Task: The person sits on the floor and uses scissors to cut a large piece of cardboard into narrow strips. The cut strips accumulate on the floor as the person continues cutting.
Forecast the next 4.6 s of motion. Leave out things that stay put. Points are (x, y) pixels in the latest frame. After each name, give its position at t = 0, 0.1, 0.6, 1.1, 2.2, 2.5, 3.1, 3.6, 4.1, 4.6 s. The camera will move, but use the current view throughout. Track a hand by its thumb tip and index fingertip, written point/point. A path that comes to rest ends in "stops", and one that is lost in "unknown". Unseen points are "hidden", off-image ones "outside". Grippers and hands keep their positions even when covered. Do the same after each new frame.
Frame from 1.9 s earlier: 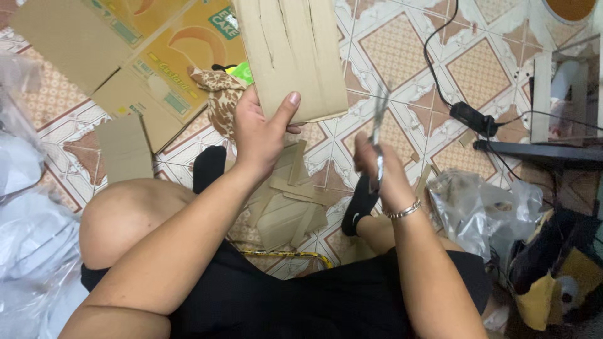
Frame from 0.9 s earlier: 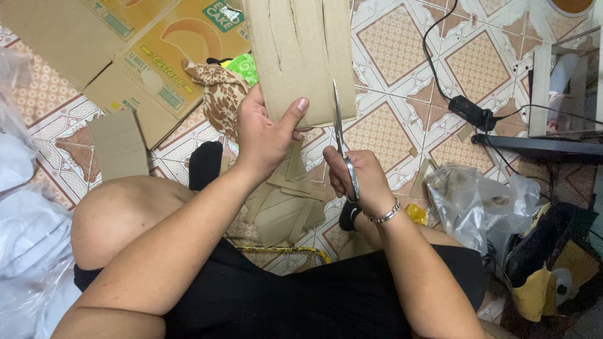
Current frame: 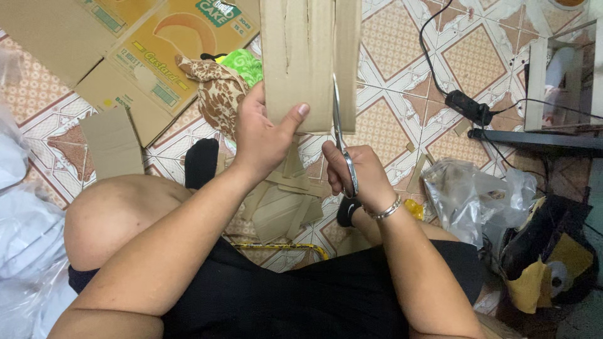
metal scissors: (340, 139) (333, 146) (434, 123) (371, 125) (323, 146) (324, 144) (328, 145) (335, 138) (332, 138) (417, 116)
small creased cardboard piece: (309, 64) (279, 56) (326, 100) (288, 58) (292, 59) (292, 56) (307, 63) (324, 79) stops
narrow cardboard strip: hidden hidden (375, 106) (307, 171) hidden hidden hidden hidden hidden hidden
left hand: (304, 106)/(294, 81) (283, 89)/(266, 66) (315, 127)/(314, 113) (279, 89)/(279, 73) (293, 93)/(288, 86) (291, 92)/(287, 82) (300, 101)/(295, 75) (313, 113)/(307, 86) (311, 113)/(305, 90) (307, 115)/(305, 94)
right hand: (326, 144)/(334, 178) (320, 167)/(341, 187) (362, 130)/(392, 138) (345, 137)/(351, 142) (313, 150)/(317, 177) (314, 144)/(321, 182) (318, 143)/(321, 185) (338, 137)/(325, 181) (322, 141)/(321, 182) (362, 144)/(392, 146)

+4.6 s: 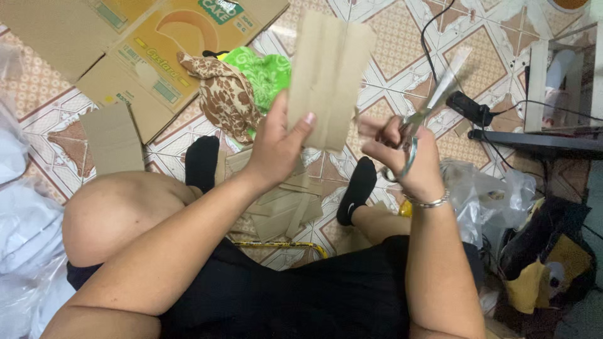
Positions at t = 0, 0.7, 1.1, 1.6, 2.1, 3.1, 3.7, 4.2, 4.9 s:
metal scissors: (421, 118) (402, 131) (351, 138) (311, 153) (312, 149) (320, 143) (324, 146) (319, 163) (494, 144)
small creased cardboard piece: (328, 81) (261, 59) (279, 62) (288, 60) (293, 63) (317, 76) (309, 80) (232, 61) (322, 120)
narrow cardboard strip: hidden hidden hidden hidden hidden hidden (331, 83) (294, 145) (294, 145)
left hand: (310, 116)/(309, 94) (263, 63)/(272, 68) (274, 83)/(279, 72) (278, 85)/(278, 90) (283, 81)/(280, 93) (304, 98)/(297, 103) (310, 101)/(304, 115) (251, 64)/(259, 73) (330, 127)/(313, 128)
right hand: (365, 145)/(395, 148) (339, 153)/(375, 157) (333, 145)/(342, 168) (299, 160)/(303, 180) (300, 152)/(313, 185) (329, 135)/(315, 183) (311, 143)/(319, 184) (306, 168)/(322, 196) (485, 155)/(491, 167)

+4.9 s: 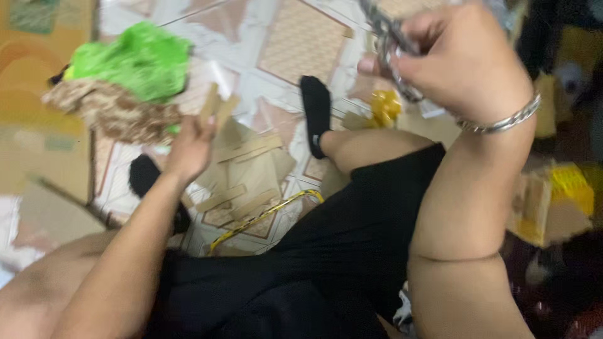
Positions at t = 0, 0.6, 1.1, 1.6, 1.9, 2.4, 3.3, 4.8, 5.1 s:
metal scissors: (386, 40) (447, 49) (289, 81) (353, 25) (314, 35) (322, 44) hidden (15, 191) (41, 216)
small creased cardboard piece: (207, 108) (216, 120) (256, 93) (232, 161) (224, 181) hidden hidden hidden hidden
large cardboard sheet: (52, 215) (52, 215) (52, 215) (52, 215) (52, 215) (52, 215) (52, 262) (283, 41) (273, 61)
narrow cardboard strip: (226, 115) (226, 117) (291, 119) (352, 48) (330, 52) (338, 72) hidden (141, 112) (138, 128)
flat cardboard panel: (240, 169) (240, 169) (240, 169) (240, 169) (218, 173) (207, 126) outside stops
left hand: (212, 118)/(203, 125) (236, 124)/(220, 122) (263, 124)/(268, 102) (207, 160)/(202, 146) (180, 186)/(160, 177) (161, 132)/(152, 127) (57, 302)/(52, 317) outside/(9, 189) (46, 320)/outside
right hand: (379, 67)/(402, 74) (413, 54)/(426, 50) (255, 110)/(271, 100) (321, 42)/(340, 35) (294, 64)/(308, 57) (304, 44)/(306, 45) (216, 157)/(216, 154) (20, 256)/(44, 239) (38, 276)/(59, 264)

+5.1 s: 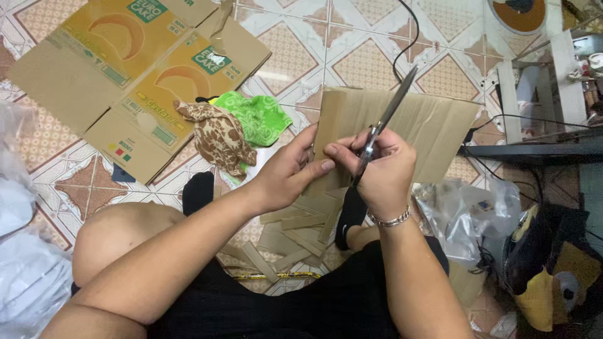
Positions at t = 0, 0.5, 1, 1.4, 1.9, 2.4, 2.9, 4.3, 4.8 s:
metal scissors: (381, 126) (359, 123) (345, 169) (367, 121) (394, 107) (320, 149) (316, 149) (321, 151) (325, 149)
large cardboard sheet: (396, 137) (370, 138) (215, 44) (302, 60) (285, 91) (164, 89) (178, 101) (178, 112) (185, 106)
narrow cardboard strip: (329, 132) (314, 137) (336, 201) hidden hidden hidden hidden hidden hidden
left hand: (328, 165)/(333, 126) (312, 154)/(319, 130) (179, 66)/(166, 56) (290, 125)/(285, 113) (304, 169)/(306, 142) (258, 107)/(268, 108) (284, 124)/(290, 124) (303, 140)/(304, 160) (304, 144)/(306, 150)
right hand: (336, 149)/(354, 146) (320, 146)/(334, 145) (337, 195)/(349, 191) (324, 136)/(339, 141) (364, 142)/(377, 133) (305, 167)/(310, 166) (301, 166)/(302, 161) (328, 146)/(306, 177) (341, 137)/(309, 176)

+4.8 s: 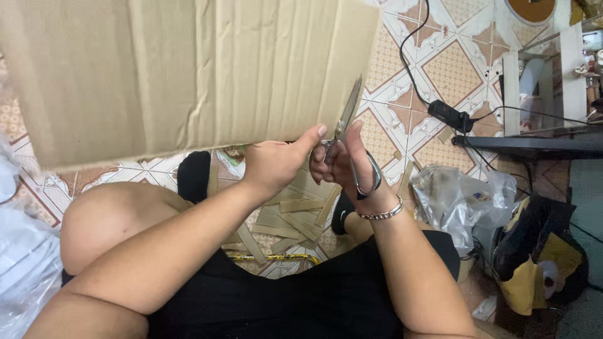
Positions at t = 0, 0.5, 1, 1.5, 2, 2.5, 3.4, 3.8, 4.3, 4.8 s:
metal scissors: (341, 134) (338, 130) (338, 125) (394, 119) (389, 114) (327, 135) (326, 130) (328, 128) (339, 127) (336, 126)
large cardboard sheet: (193, 75) (198, 66) (192, 64) (230, 59) (217, 42) (224, 48) (210, 53) (219, 55) (226, 70) (220, 66)
left hand: (321, 127)/(321, 134) (315, 127)/(313, 121) (311, 121)/(305, 115) (314, 122)/(311, 124) (288, 94)/(290, 99) (296, 101)/(298, 102) (296, 102)/(300, 106) (299, 108)/(302, 110) (309, 126)/(316, 133) (305, 123)/(311, 133)
right hand: (360, 122)/(320, 161) (334, 132)/(322, 169) (332, 131)/(323, 171) (344, 126)/(362, 143) (365, 112)/(365, 132) (315, 141)/(313, 162) (318, 137)/(314, 170) (328, 132)/(316, 172) (349, 124)/(320, 162) (332, 130)/(324, 173)

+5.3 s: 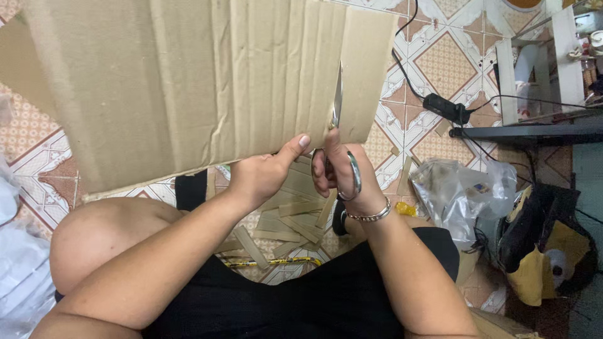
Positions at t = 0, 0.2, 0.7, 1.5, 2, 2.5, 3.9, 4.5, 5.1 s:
metal scissors: (336, 127) (338, 131) (330, 144) (316, 142) (317, 137) (325, 135) (335, 126) (309, 157) (309, 143)
large cardboard sheet: (212, 83) (222, 81) (213, 61) (228, 68) (227, 70) (252, 75) (278, 71) (240, 53) (255, 63)
left hand: (303, 140)/(304, 141) (306, 138)/(309, 140) (264, 96)/(270, 103) (283, 110)/(287, 109) (285, 111)/(294, 111) (298, 124)/(302, 126) (283, 118)/(285, 123) (257, 96)/(264, 104) (278, 107)/(285, 113)
right hand: (337, 129)/(321, 174) (326, 132)/(322, 172) (320, 145)/(320, 173) (309, 146)/(305, 170) (307, 142)/(310, 180) (320, 138)/(314, 178) (336, 130)/(323, 164) (295, 164)/(303, 184) (303, 148)/(303, 174)

